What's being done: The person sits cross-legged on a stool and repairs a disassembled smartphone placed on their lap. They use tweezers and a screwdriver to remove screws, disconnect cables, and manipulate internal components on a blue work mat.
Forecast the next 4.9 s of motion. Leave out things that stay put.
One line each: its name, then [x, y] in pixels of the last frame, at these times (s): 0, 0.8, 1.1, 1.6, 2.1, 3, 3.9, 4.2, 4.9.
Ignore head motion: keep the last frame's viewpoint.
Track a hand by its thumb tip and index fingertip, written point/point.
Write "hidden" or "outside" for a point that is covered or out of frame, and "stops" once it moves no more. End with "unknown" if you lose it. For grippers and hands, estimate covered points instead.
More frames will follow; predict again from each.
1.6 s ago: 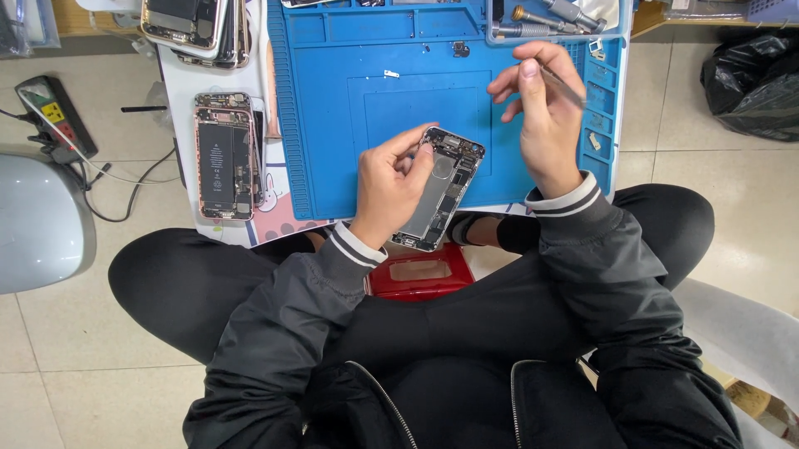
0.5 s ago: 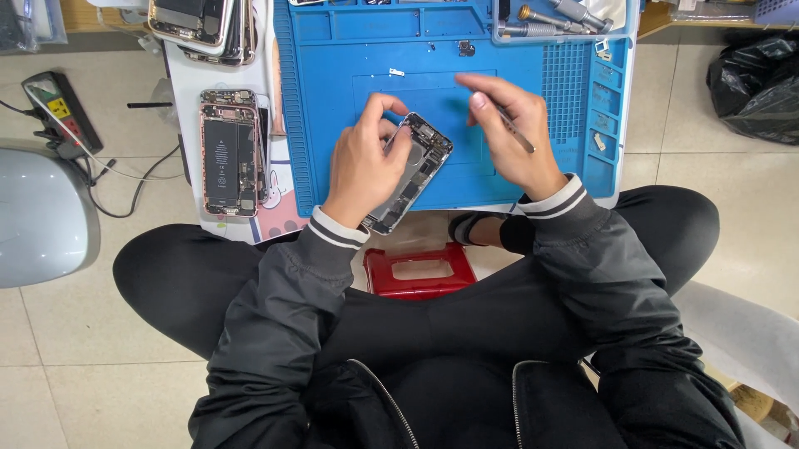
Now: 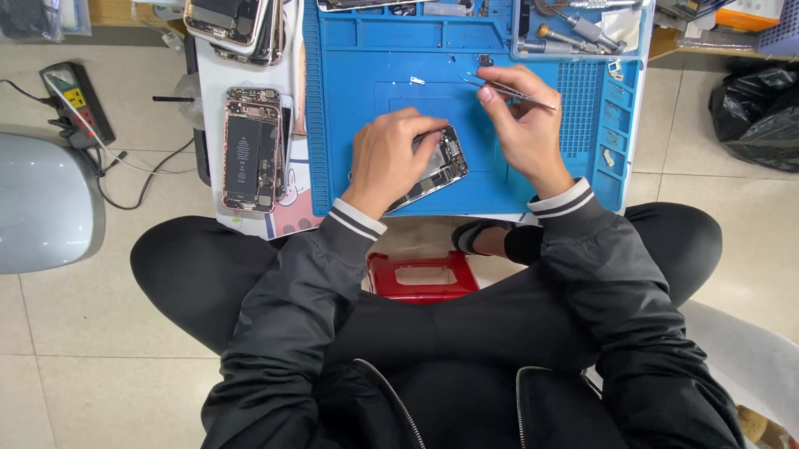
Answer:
curved metal tweezers: [512, 92] [429, 54] [426, 51] [457, 55] [523, 125] [544, 115] [536, 127] stops
left hand: [439, 130]/[446, 124] [453, 185]/[437, 144] [452, 187]/[434, 144] [448, 187]/[452, 134] [455, 142]/[456, 120] [451, 129]/[459, 128] [460, 134]/[465, 131] [461, 136]/[468, 134] [465, 139]/[473, 129]
right hand: [482, 87]/[479, 73] [404, 56]/[404, 50] [401, 51]/[400, 48] [428, 52]/[427, 50] [489, 129]/[487, 126] [509, 118]/[510, 111] [498, 129]/[498, 126] [494, 129]/[492, 127] [496, 129]/[493, 132]

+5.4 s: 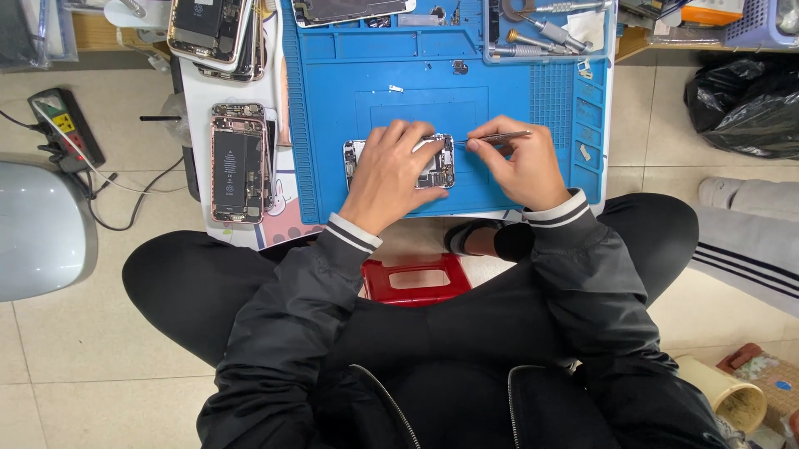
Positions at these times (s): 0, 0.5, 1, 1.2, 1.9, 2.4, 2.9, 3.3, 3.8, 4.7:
opened silver smartphone chassis: [399, 165] [398, 164] [399, 164] [399, 164] [399, 164] [398, 164] [399, 164] [397, 163] [403, 161] [417, 170]
curved metal tweezers: [494, 137] [492, 138] [488, 141] [488, 139] [486, 138] [486, 139] [485, 139] [511, 129] [508, 140] [508, 140]
left hand: [443, 191]/[440, 149] [441, 191]/[439, 148] [441, 190]/[440, 147] [440, 191]/[439, 148] [440, 193]/[439, 147] [441, 192]/[440, 147] [440, 193]/[439, 147] [439, 190]/[438, 148] [439, 189]/[448, 147] [470, 192]/[478, 173]
right hand: [474, 140]/[470, 138] [470, 138]/[465, 137] [470, 141]/[465, 138] [470, 141]/[465, 138] [470, 139]/[465, 137] [469, 140]/[464, 138] [469, 141]/[463, 139] [494, 122]/[484, 120] [537, 146]/[518, 132] [629, 169]/[624, 161]

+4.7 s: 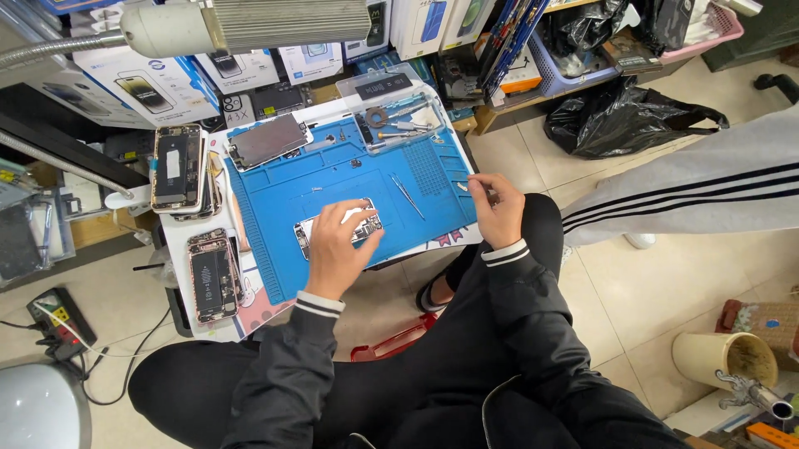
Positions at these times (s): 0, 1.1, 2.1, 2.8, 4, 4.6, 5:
silver precision screwdriver: [406, 126] [407, 126] [429, 144] [422, 145] [454, 109] [376, 170] [370, 179]
left hand: [377, 230]/[376, 214] outside [406, 373]/[464, 368] [393, 342]/[461, 356] [368, 245]/[355, 214] [364, 235]/[358, 211] [364, 235]/[356, 211]
right hand: [472, 180]/[468, 177] [405, 124]/[408, 118] [424, 142]/[424, 145] [411, 159]/[415, 124] [450, 108]/[475, 84] [373, 177]/[375, 149] [368, 186]/[369, 161]

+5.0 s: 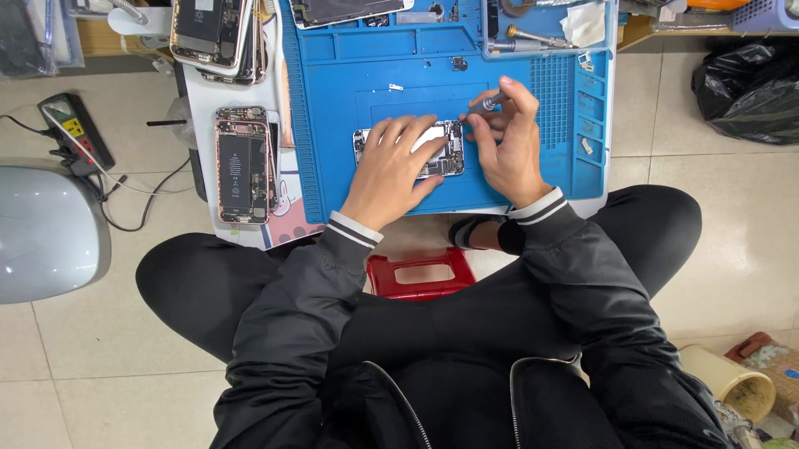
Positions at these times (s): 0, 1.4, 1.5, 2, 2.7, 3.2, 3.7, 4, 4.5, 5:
silver precision screwdriver: [484, 107] [472, 115] [468, 117] [467, 117] [470, 117] [466, 116] [466, 116] [465, 116] [496, 115] [589, 7]
right hand: [476, 116]/[499, 84] [467, 124]/[478, 93] [476, 116]/[467, 100] [463, 109]/[470, 106] [467, 106]/[474, 108] [470, 104]/[468, 98] [467, 105]/[467, 100] [465, 108]/[467, 104] [483, 116]/[484, 112] [619, 18]/[609, 11]

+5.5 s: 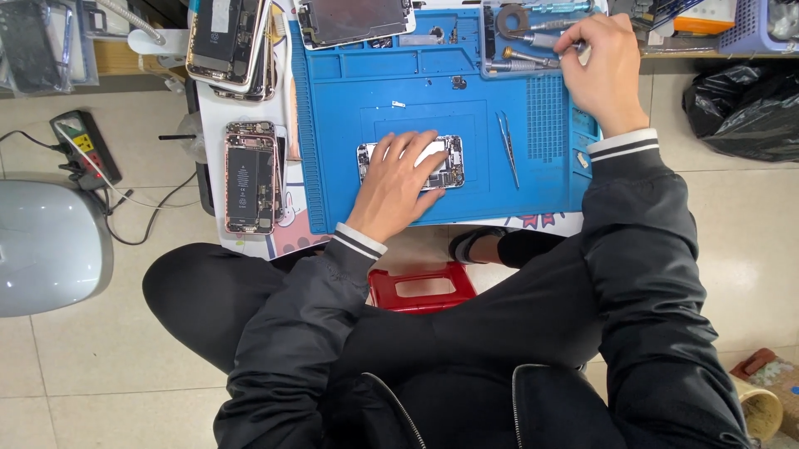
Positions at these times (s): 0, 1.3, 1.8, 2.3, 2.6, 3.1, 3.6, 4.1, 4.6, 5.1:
opened silver smartphone chassis: [411, 165] [420, 170] [456, 174] [442, 194] [439, 196] [442, 199] [442, 201] stops
curved metal tweezers: [508, 150] [545, 115] [520, 134] [496, 147] [481, 167] [471, 166] [460, 171] [465, 160] [459, 163] [458, 165]
left hand: [443, 187]/[444, 154] [411, 153]/[411, 160] [442, 160]/[448, 161] [424, 160]/[429, 152] [422, 161]/[429, 156] [430, 165]/[434, 158] [430, 167]/[434, 159] [434, 172]/[438, 164] stops
right hand: [572, 47]/[561, 50] [529, 103]/[519, 103] [483, 130]/[496, 117] [459, 153]/[467, 137] [444, 166]/[450, 162] [446, 161]/[447, 161] [446, 157]/[444, 164] [451, 149]/[448, 157] [449, 156]/[448, 160] [447, 158]/[449, 164]

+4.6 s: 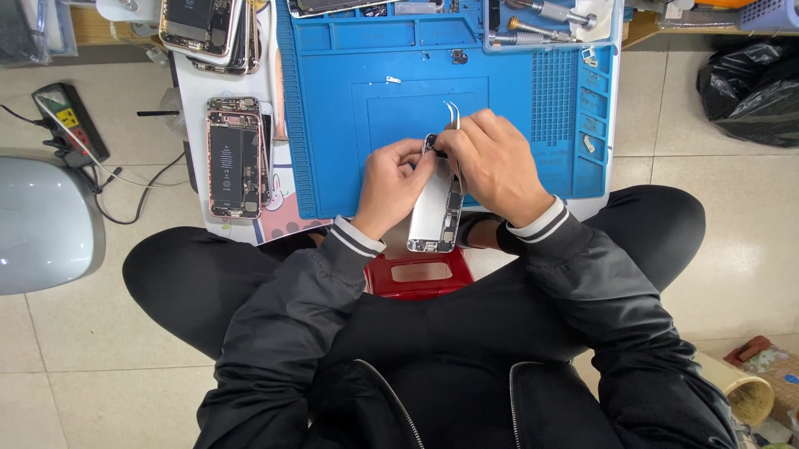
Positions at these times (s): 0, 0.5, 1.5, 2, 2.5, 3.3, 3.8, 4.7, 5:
opened silver smartphone chassis: [438, 192] [436, 193] [450, 178] [452, 170] [456, 161] stops
curved metal tweezers: [457, 147] [456, 149] [470, 132] [471, 125] [479, 118] [479, 114] [480, 116] [492, 116] [488, 119]
left hand: [430, 156]/[436, 148] [430, 158]/[436, 151] [436, 142]/[440, 133] [445, 129]/[443, 104] [447, 124]/[452, 109] [447, 126]/[460, 113] [450, 128]/[453, 120] [447, 141]/[459, 119] [447, 142]/[458, 120]
right hand: [447, 139]/[446, 144] [444, 141]/[446, 148] [457, 129]/[460, 133] [458, 121]/[466, 123] [470, 111]/[472, 116] [471, 111]/[470, 114] [470, 113]/[469, 115] [479, 118]/[482, 123] [477, 119]/[480, 128]

